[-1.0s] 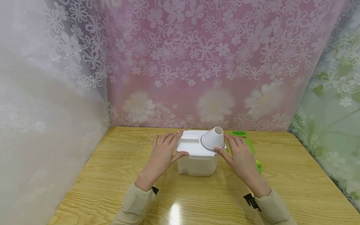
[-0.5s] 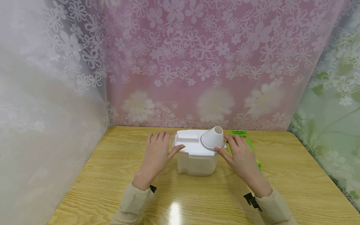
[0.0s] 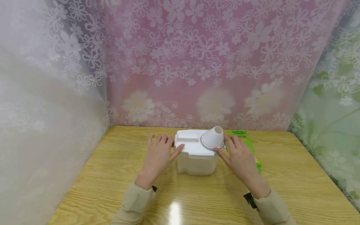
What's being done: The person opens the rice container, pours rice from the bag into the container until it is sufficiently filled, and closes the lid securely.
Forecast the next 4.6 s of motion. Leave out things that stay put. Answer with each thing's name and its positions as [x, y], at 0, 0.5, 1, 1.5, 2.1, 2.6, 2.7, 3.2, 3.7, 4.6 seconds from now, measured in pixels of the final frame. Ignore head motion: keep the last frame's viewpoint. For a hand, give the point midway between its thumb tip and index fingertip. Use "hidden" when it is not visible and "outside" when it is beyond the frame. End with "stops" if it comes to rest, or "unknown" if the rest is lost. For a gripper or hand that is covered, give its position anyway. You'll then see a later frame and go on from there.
left hand: [182, 147] [182, 147] [181, 148] [182, 147] [182, 148] [182, 145] [182, 143] [184, 139] [195, 142] [200, 144]
right hand: [223, 143] [223, 143] [223, 143] [223, 143] [223, 143] [224, 143] [224, 143] [225, 144] [227, 150] [224, 149]

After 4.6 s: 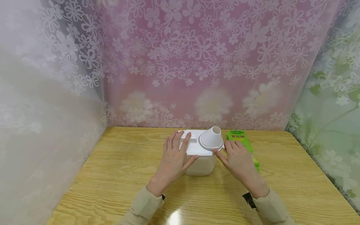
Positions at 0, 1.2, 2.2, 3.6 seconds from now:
translucent rice container with white spouted lid: [196, 153] [196, 152] [197, 152] [193, 138]
left hand: [198, 145] [199, 144] [189, 145] [180, 132]
right hand: [222, 149] [221, 152] [220, 146] [213, 134]

